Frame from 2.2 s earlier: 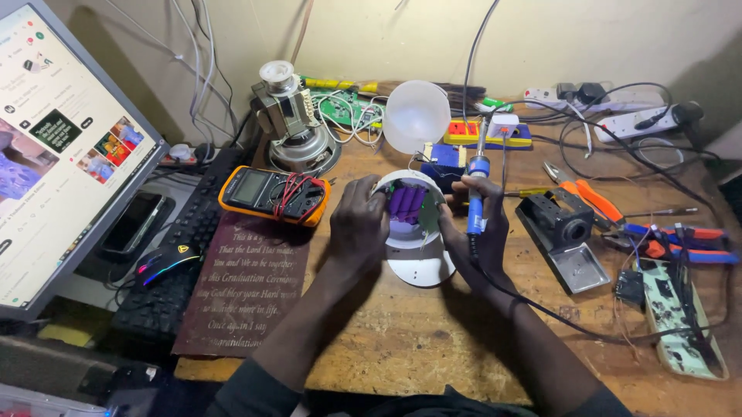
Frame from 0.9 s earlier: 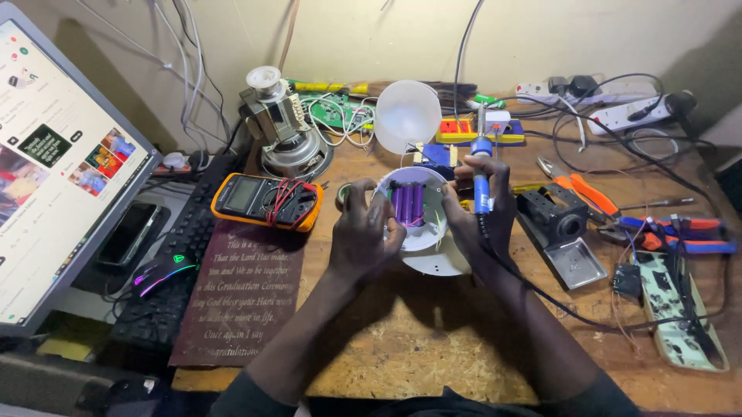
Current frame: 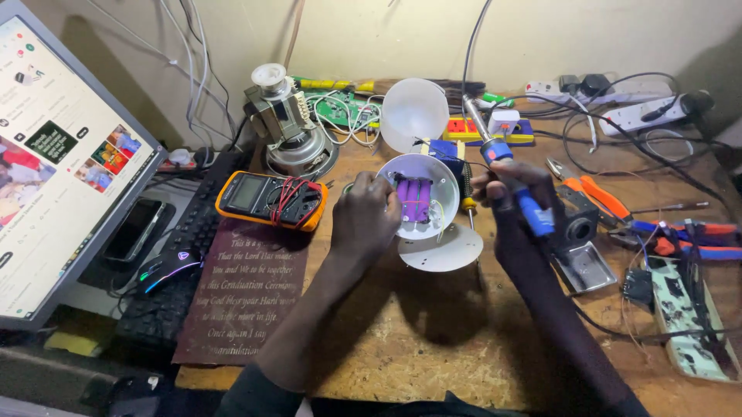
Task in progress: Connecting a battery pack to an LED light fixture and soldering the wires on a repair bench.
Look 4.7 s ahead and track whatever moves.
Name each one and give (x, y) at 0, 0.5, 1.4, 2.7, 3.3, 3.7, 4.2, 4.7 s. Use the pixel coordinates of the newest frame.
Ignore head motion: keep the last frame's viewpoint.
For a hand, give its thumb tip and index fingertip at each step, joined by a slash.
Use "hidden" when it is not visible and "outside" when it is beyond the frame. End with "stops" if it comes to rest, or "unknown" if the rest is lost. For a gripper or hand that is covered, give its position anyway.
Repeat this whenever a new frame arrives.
white LED bulb housing with purple cells: (419, 196) (435, 196) (435, 198) (441, 202) stops
round white LED plate: (441, 249) (457, 249) (456, 250) (459, 256) stops
blue soldering iron: (509, 174) (502, 213) (489, 217) (513, 217) (544, 183) (518, 170) (497, 244) (494, 242)
left hand: (389, 197)/(388, 197) (403, 192)/(399, 194) (402, 199)/(402, 200) (411, 201)/(404, 199) (409, 196)/(409, 191) stops
right hand: (494, 182)/(497, 166) (489, 205)/(476, 211) (471, 207)/(465, 215) (500, 206)/(493, 213) (547, 182)/(547, 175) (497, 177)/(515, 161) (472, 243)/(476, 235) (476, 239)/(474, 232)

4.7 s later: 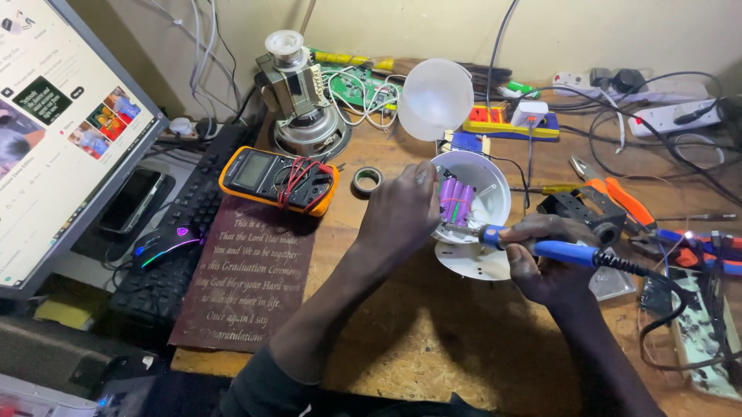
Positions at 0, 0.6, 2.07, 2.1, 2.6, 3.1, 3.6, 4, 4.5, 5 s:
white LED bulb housing with purple cells: (468, 196) (469, 197) (469, 198) (469, 197) (471, 199) (439, 217) (452, 224) (465, 227) (474, 221) (473, 217)
round white LED plate: (479, 258) (481, 258) (478, 259) (478, 259) (481, 260) (432, 283) (449, 288) (445, 287) (469, 286) (477, 283)
blue soldering iron: (526, 244) (528, 242) (517, 249) (517, 249) (527, 248) (587, 236) (560, 191) (537, 181) (554, 181) (574, 246)
left hand: (431, 186)/(432, 187) (432, 188)/(432, 186) (434, 190)/(430, 185) (434, 190)/(430, 185) (434, 190)/(431, 186) (413, 205)/(413, 201) (427, 206)/(426, 202) (444, 207)/(446, 206) (459, 201)/(459, 195) (455, 185)/(451, 187)
right hand: (507, 240)/(505, 232) (509, 237)/(510, 227) (493, 244)/(499, 239) (493, 245)/(499, 239) (507, 242)/(512, 238) (585, 229)/(590, 223) (540, 206)/(566, 190) (502, 204)/(535, 172) (517, 190)/(550, 169) (568, 236)/(568, 234)

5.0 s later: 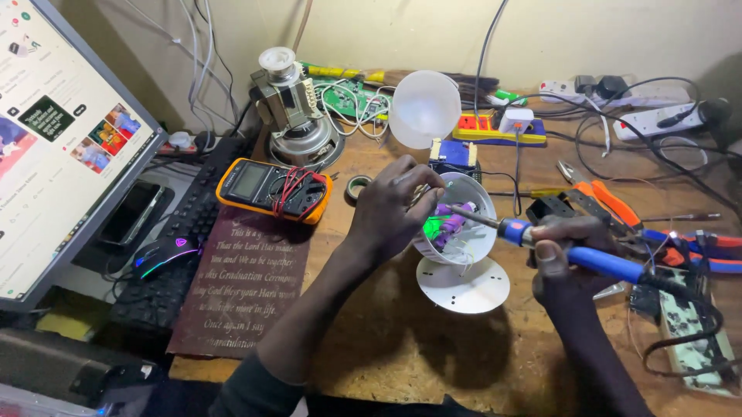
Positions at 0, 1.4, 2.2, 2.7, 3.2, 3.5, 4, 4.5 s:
white LED bulb housing with purple cells: (457, 220) (454, 219) (458, 224) (458, 225) (459, 225) (447, 210) (440, 203) (438, 202)
round white LED plate: (463, 284) (466, 280) (469, 286) (468, 288) (463, 289) (462, 272) (455, 257) (457, 252)
blue soldering iron: (551, 244) (530, 242) (535, 246) (526, 249) (596, 248) (694, 246) (702, 262) (649, 254)
left hand: (439, 190)/(436, 191) (438, 190)/(436, 191) (441, 190)/(442, 188) (447, 190)/(445, 190) (437, 188)/(438, 190) (410, 174)/(415, 175) (396, 176)/(400, 172) (391, 176)/(395, 174)
right hand: (545, 236)/(546, 233) (526, 230)/(529, 230) (518, 231)/(525, 225) (510, 238)/(518, 231) (591, 238)/(600, 238) (706, 242)/(741, 258) (700, 250)/(711, 256) (620, 236)/(601, 266)

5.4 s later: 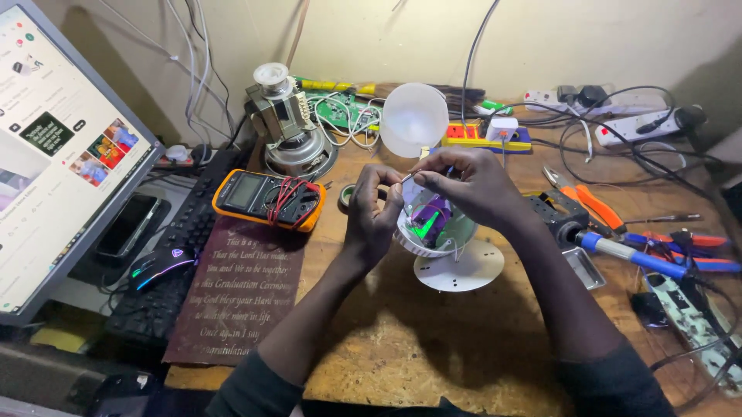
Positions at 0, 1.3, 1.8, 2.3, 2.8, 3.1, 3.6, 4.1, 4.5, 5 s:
round white LED plate: (459, 265) (495, 257) stops
blue battery pack with taped terminals: (444, 163) (444, 163) (444, 163) (444, 163) (444, 163) (450, 163) (498, 143) (473, 184) (475, 175) (456, 175)
left hand: (395, 185)/(397, 185) (439, 191)/(430, 179) (449, 183)/(449, 178) (435, 166)/(437, 159) (432, 163)/(433, 154) (435, 165)/(436, 151) (438, 169)/(438, 154) (422, 172)/(424, 159) (431, 172)/(430, 158) (440, 176)/(428, 155)
right hand: (421, 180)/(416, 176) (443, 229)/(440, 222) (459, 204)/(456, 193) (469, 191)/(473, 182) (461, 173)/(466, 163) (454, 189)/(459, 148) (489, 160)/(530, 125) (473, 191)/(504, 162) (472, 184)/(505, 158) (454, 190)/(480, 160)

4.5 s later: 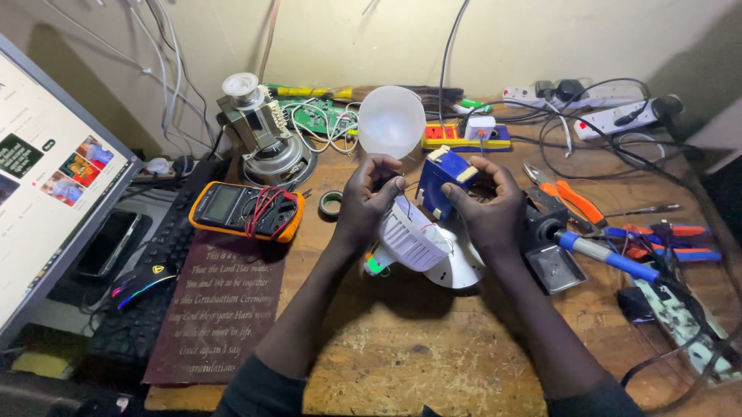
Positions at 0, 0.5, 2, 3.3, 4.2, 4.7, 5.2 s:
white LED bulb housing with purple cells: (409, 236) (407, 232) (415, 223) (419, 213) stops
blue battery pack with taped terminals: (445, 180) (426, 179) (422, 174) stops
left hand: (400, 179)/(398, 164) (410, 182)/(398, 161) (419, 168)/(408, 161) (414, 166)/(420, 154) stops
right hand: (443, 189)/(474, 161) (425, 195)/(450, 163) (447, 188)/(444, 177) (446, 174)/(436, 160) (445, 178)/(435, 168) (443, 176)/(434, 167) (449, 176)/(443, 161)

